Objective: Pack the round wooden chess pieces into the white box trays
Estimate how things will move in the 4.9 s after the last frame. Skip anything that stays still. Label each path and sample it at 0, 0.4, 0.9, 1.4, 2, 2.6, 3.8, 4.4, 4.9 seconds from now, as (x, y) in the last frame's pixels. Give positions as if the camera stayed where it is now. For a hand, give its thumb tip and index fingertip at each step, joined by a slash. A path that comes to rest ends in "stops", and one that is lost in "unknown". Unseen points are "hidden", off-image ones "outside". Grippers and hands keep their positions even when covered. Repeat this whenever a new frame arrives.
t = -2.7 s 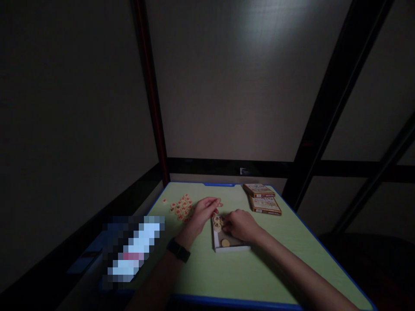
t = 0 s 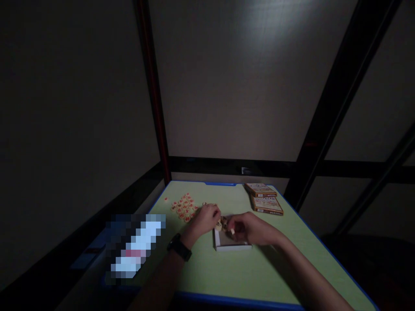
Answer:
round wooden chess piece: (232, 231) (232, 223) (226, 225) stops
left hand: (218, 212)/(220, 219) (217, 211)/(219, 219) (218, 212)/(220, 220) (218, 212)/(220, 219) (214, 205)/(217, 209) (192, 195)/(196, 193) (205, 198)/(207, 199) (206, 200)/(209, 198) (234, 210)/(228, 204)
right hand: (234, 239)/(230, 236) (233, 232)/(229, 224) (231, 230)/(222, 226) (229, 229)/(220, 225) (231, 225)/(224, 221) (236, 208)/(233, 208) (232, 211)/(227, 211) (234, 210)/(228, 208) (233, 212)/(228, 206)

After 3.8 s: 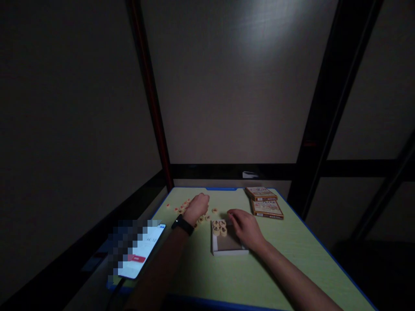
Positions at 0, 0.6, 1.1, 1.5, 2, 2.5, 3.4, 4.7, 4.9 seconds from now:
round wooden chess piece: hidden hidden (227, 210) (233, 208) (221, 236) (219, 237) (218, 239) hidden hidden
round wooden chess piece: hidden hidden hidden (215, 202) (217, 207) (218, 207) (217, 209) (218, 238) (218, 236)
left hand: (205, 204)/(207, 204) (206, 205)/(209, 203) (231, 215)/(226, 209) (220, 205)/(216, 202) (222, 209)/(217, 207) (223, 210)/(219, 208) (225, 215)/(219, 208) (222, 211)/(221, 210) (219, 204)/(218, 209)
right hand: (230, 216)/(226, 216) (232, 215)/(227, 212) (230, 216)/(225, 210) (233, 211)/(230, 205) (228, 241)/(220, 236) (222, 242)/(220, 243) (224, 225)/(224, 225) (226, 243)/(214, 236) (224, 239)/(215, 230)

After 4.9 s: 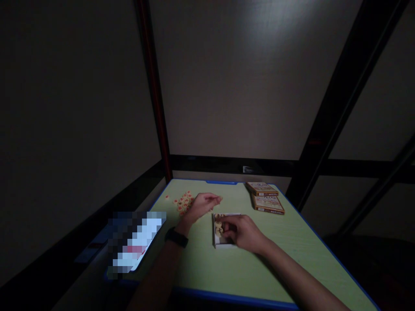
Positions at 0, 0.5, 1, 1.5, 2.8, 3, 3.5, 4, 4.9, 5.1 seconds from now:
round wooden chess piece: hidden hidden hidden hidden (228, 210) (228, 211) (231, 223) (226, 233) stops
left hand: (222, 198)/(220, 202) (197, 205)/(203, 205) (185, 220)/(192, 214) (204, 215)/(204, 212) (227, 207)/(226, 206) (228, 211)/(226, 208) (220, 203)/(219, 203) (212, 204)/(211, 211) (202, 205)/(203, 204) (204, 210)/(208, 206)
right hand: (226, 233)/(216, 223) (234, 212)/(228, 205) (233, 213)/(227, 208) (232, 214)/(225, 211) (230, 213)/(225, 207) (228, 215)/(225, 210) (230, 227)/(232, 228) (227, 238)/(230, 236) (233, 231)/(232, 233) (233, 222)/(232, 224)

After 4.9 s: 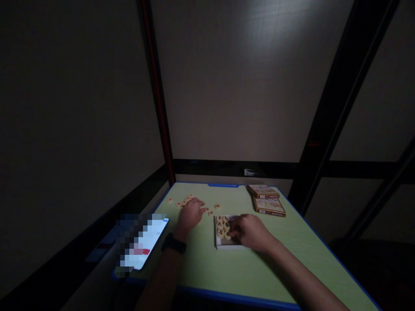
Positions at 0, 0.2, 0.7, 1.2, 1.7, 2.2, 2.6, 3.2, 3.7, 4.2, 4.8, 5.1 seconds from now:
round wooden chess piece: hidden hidden (205, 210) (214, 204) (226, 218) (229, 228) (228, 234) stops
round wooden chess piece: hidden hidden hidden hidden hidden hidden hidden hidden (198, 220) (211, 208) (216, 205) (220, 207)
left hand: (204, 208)/(205, 206) (207, 212)/(211, 209) (205, 212)/(206, 210) (217, 207)/(215, 204) (232, 217)/(223, 214) (218, 208)/(219, 208) (218, 208)/(218, 208) (209, 200)/(209, 197) (195, 225)/(199, 220) (210, 216)/(215, 212) (216, 208)/(217, 204) (222, 212)/(220, 205)
right hand: (235, 233)/(233, 235) (234, 223)/(233, 226) (237, 217)/(236, 219) (232, 218)/(230, 217) (226, 222)/(224, 216) (233, 231)/(224, 230) (230, 237)/(224, 234) (231, 236)/(223, 232) (232, 212)/(226, 211) (220, 207)/(215, 209) (223, 207)/(218, 205) (223, 210)/(218, 206)

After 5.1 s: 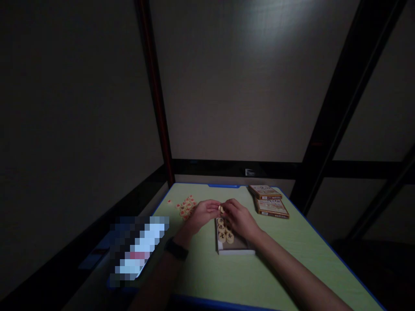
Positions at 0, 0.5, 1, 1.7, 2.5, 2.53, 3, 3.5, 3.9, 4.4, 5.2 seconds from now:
round wooden chess piece: (221, 209) (221, 213) (221, 218) (229, 234) hidden hidden hidden hidden hidden hidden hidden
left hand: (224, 215)/(221, 207) (222, 210)/(221, 206) (212, 204)/(214, 204) (209, 203)/(211, 202) (202, 197)/(204, 195) (200, 196)/(202, 194) (181, 197)/(185, 194) (180, 206)/(183, 210) (179, 208)/(183, 208) (206, 215)/(211, 210) (198, 227)/(202, 224)
right hand: (225, 212)/(219, 208) (224, 217)/(217, 211) (223, 222)/(218, 218) (228, 243)/(224, 236) (221, 258)/(220, 239) (221, 258)/(220, 239) (225, 242)/(225, 233) (234, 234)/(229, 230) (235, 233)/(229, 230) (234, 230)/(229, 226) (241, 241)/(239, 241)

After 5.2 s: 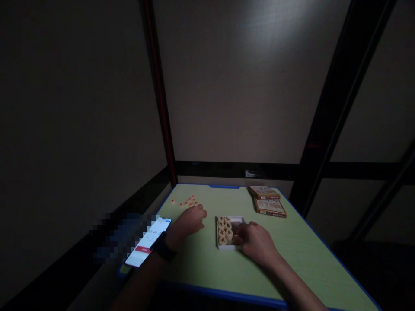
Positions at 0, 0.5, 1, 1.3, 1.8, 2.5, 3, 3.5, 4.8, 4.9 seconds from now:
round wooden chess piece: hidden hidden (200, 220) (200, 220) (223, 221) (228, 228) hidden hidden hidden hidden
left hand: (200, 225)/(203, 222) (199, 226)/(201, 223) (197, 223)/(200, 222) (197, 221)/(200, 223) (219, 223)/(220, 224) (221, 235)/(217, 239) (220, 236)/(217, 239) (218, 233)/(215, 236) (176, 214)/(183, 209) (176, 211)/(184, 210)
right hand: (240, 237)/(238, 238) (238, 236)/(240, 243) (234, 241)/(235, 252) (234, 239)/(235, 249) (229, 226)/(227, 226) (231, 234)/(229, 236) (229, 236)/(226, 243) (238, 218)/(235, 224) (243, 209)/(239, 212) (243, 210)/(239, 213)

